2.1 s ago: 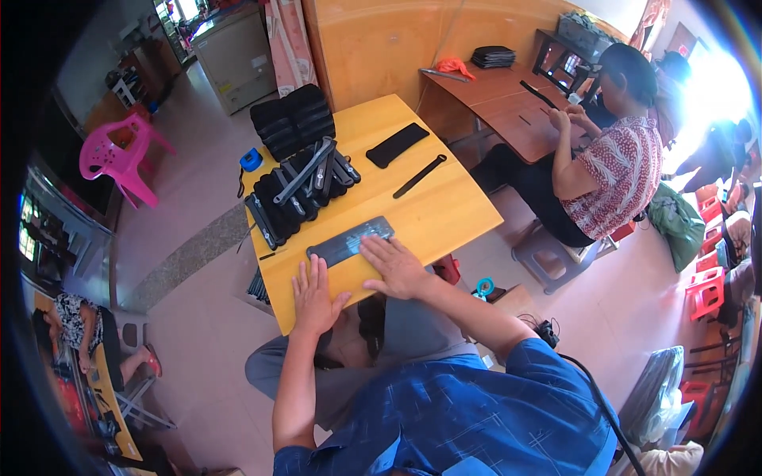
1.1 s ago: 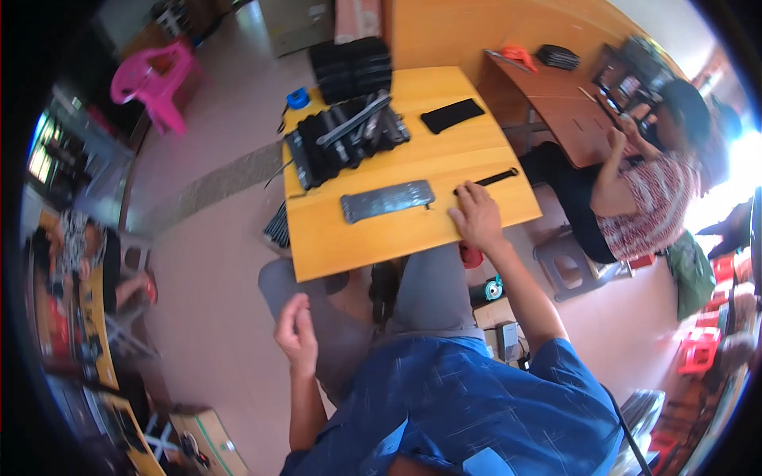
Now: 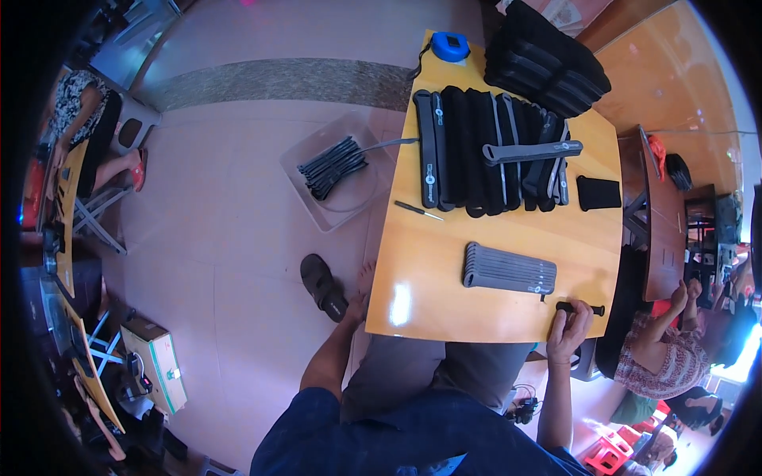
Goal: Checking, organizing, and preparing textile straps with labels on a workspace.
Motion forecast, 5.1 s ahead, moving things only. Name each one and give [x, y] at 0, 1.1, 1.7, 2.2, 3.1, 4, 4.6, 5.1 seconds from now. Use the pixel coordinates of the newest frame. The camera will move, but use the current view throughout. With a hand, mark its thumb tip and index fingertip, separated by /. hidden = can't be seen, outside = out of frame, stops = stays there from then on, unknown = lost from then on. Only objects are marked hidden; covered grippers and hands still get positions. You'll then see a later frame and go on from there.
single grey and black strap: [580, 308] [575, 314] [573, 374] [543, 390] [517, 308] [505, 289] stops
left hand: [369, 293]/[374, 292] [353, 303]/[357, 307] [427, 361]/[431, 346] [489, 391]/[489, 374] [452, 293]/[447, 299] [443, 280]/[436, 286] stops
right hand: [565, 311]/[573, 302] [546, 322]/[556, 311] [583, 366]/[588, 361] [579, 373]/[576, 361] [556, 304]/[555, 295] [549, 290]/[548, 285] stops

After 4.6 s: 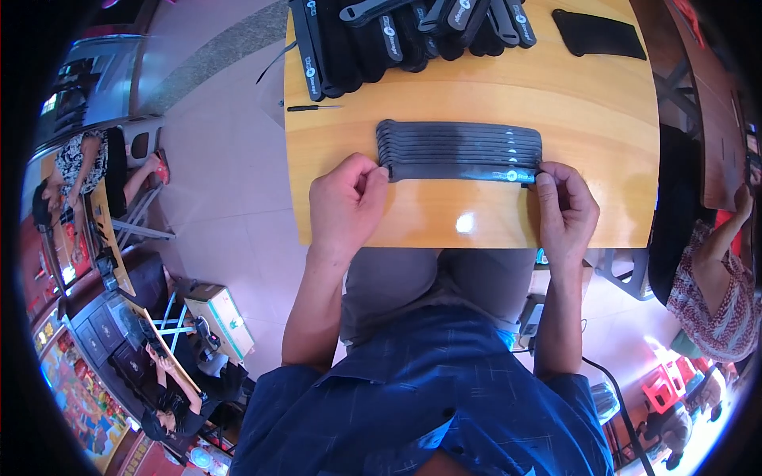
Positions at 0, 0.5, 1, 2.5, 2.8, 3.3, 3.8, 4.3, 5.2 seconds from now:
left hand: [381, 171]/[374, 182] [377, 171]/[370, 183] [380, 171]/[372, 183] [382, 162]/[372, 172] [385, 170]/[370, 155] [473, 219]/[460, 152] [434, 209]/[396, 150] [426, 207]/[391, 150] [397, 117]/[372, 115]
right hand: [543, 174]/[544, 167] [537, 176]/[540, 168] [541, 175]/[543, 169] [534, 164]/[538, 162] [537, 167]/[549, 152] [467, 192]/[491, 142] [470, 200]/[492, 144] [421, 192]/[442, 126] [484, 184]/[530, 134]

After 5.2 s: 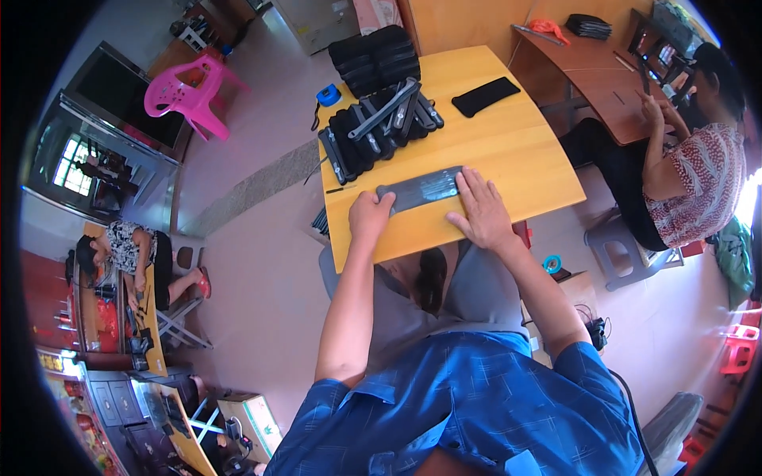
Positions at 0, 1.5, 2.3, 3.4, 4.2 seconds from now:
grey sheet of overlapped straps: [421, 189] [462, 148] [507, 138] [462, 220] [465, 228]
left hand: [390, 196]/[376, 202] [464, 211]/[459, 194] [445, 196]/[446, 183] [433, 244]/[433, 236] [437, 255]/[437, 245]
right hand: [449, 214]/[464, 174] [454, 161]/[464, 170] [508, 129]/[497, 124] [495, 178]/[486, 171] [506, 181]/[488, 179]

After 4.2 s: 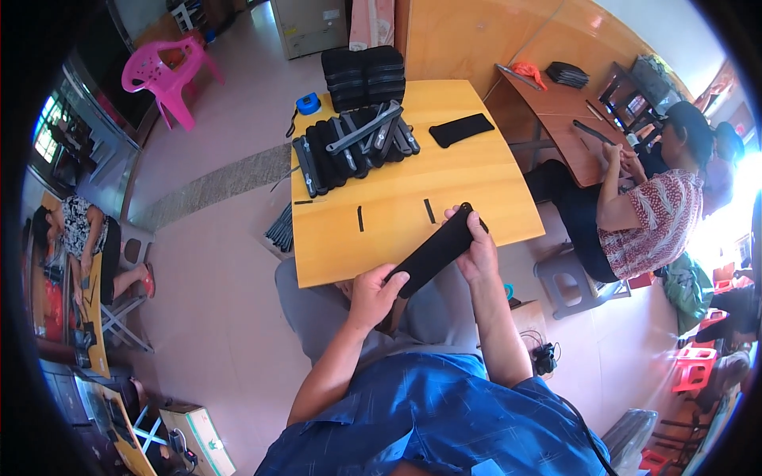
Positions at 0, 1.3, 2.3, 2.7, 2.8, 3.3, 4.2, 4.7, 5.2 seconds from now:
grey sheet of overlapped straps: [436, 251] [486, 154] [468, 130] [467, 133] [467, 135] [461, 136] [463, 137] stops
left hand: [405, 275]/[404, 266] [405, 261]/[404, 250] [395, 262]/[396, 261] stops
right hand: [476, 211]/[457, 207] [485, 164]/[477, 134] [475, 143]/[454, 119] [471, 145]/[452, 123] [470, 146]/[452, 124] [470, 149]/[449, 128] [439, 129]/[467, 121] [445, 124]/[467, 119] [492, 141]/[475, 119]

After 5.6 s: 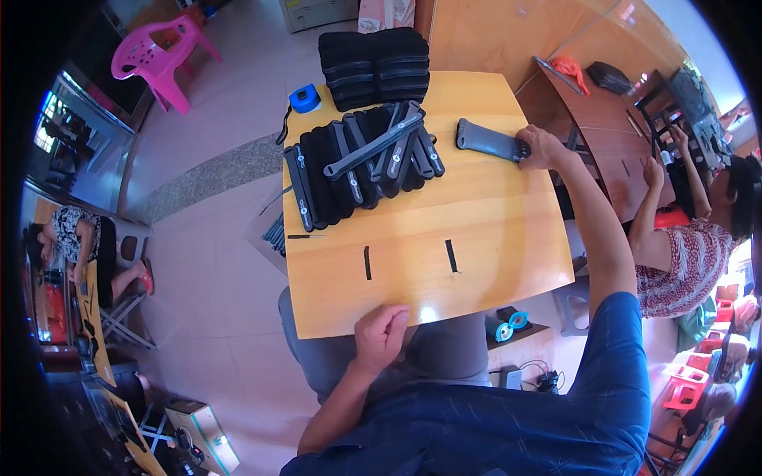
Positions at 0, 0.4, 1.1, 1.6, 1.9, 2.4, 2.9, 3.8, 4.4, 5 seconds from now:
grey sheet of overlapped straps: [492, 140] [494, 143] [494, 156] stops
narrow bundle of grey and black straps: [374, 145] [374, 145] [374, 145] [374, 145] [374, 145] [386, 137] [381, 113] [446, 93] [457, 230] [411, 289]
left hand: [404, 313]/[405, 310] [405, 311]/[405, 308] [407, 309]/[406, 304] [396, 301]/[400, 298] [410, 305]/[410, 303] [417, 310]/[416, 308] [418, 306]/[418, 303] [408, 183]/[397, 152] [402, 273]/[391, 244] [370, 316]/[367, 299]
right hand: [524, 164]/[517, 137] [527, 166]/[518, 138] [395, 468]/[343, 458] outside [354, 462]/[296, 426] [377, 154]/[363, 142] [369, 115]/[362, 98] [460, 75]/[459, 70] [497, 212]/[487, 203] [457, 279]/[457, 265]

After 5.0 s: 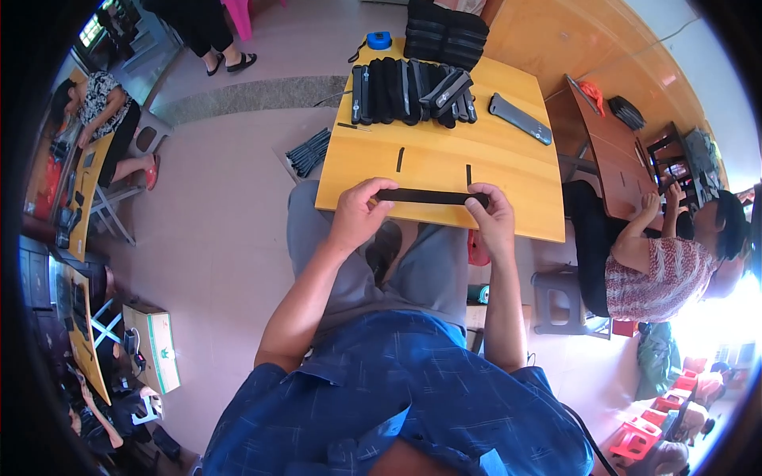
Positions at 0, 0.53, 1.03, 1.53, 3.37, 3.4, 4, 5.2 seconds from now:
small black screwdriver: [348, 126] [348, 126] [348, 126] hidden [403, 198] [405, 199] [403, 198] hidden
left hand: [390, 204]/[393, 185] [393, 205]/[397, 192] [392, 196]/[393, 180] [356, 139]/[359, 132] [396, 200]/[393, 200] [397, 201]/[393, 201] [397, 205]/[401, 200] [377, 205]/[385, 204]
right hand: [469, 200]/[472, 188] [458, 213]/[461, 201] [423, 205]/[426, 196] [423, 206]/[424, 198] [416, 212]/[419, 202] [416, 212]/[419, 202] stops

